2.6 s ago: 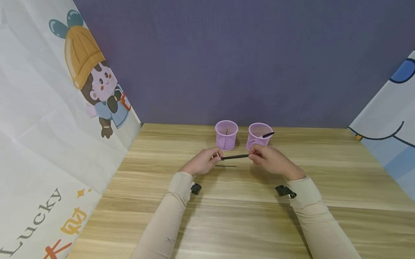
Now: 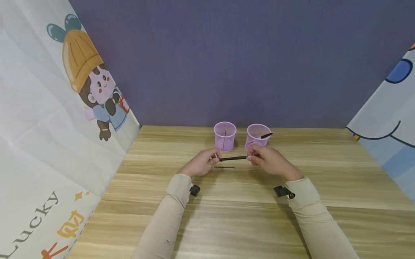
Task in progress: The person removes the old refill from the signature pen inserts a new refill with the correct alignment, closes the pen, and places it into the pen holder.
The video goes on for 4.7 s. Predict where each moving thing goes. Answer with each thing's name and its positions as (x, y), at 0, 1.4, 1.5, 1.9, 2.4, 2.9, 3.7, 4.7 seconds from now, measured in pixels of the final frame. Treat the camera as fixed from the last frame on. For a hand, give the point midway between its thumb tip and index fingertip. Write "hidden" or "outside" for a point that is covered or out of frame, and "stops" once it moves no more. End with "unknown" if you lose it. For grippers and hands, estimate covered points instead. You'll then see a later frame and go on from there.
black signature pen: (233, 158) (235, 156) (235, 156) (235, 158) (236, 155) (239, 152) (263, 130) hidden
left hand: (222, 161) (223, 158) (223, 158) (224, 159) (225, 157) (227, 154) (215, 145) (207, 139)
right hand: (252, 159) (254, 158) (254, 158) (254, 159) (256, 157) (261, 153) (288, 132) (273, 135)

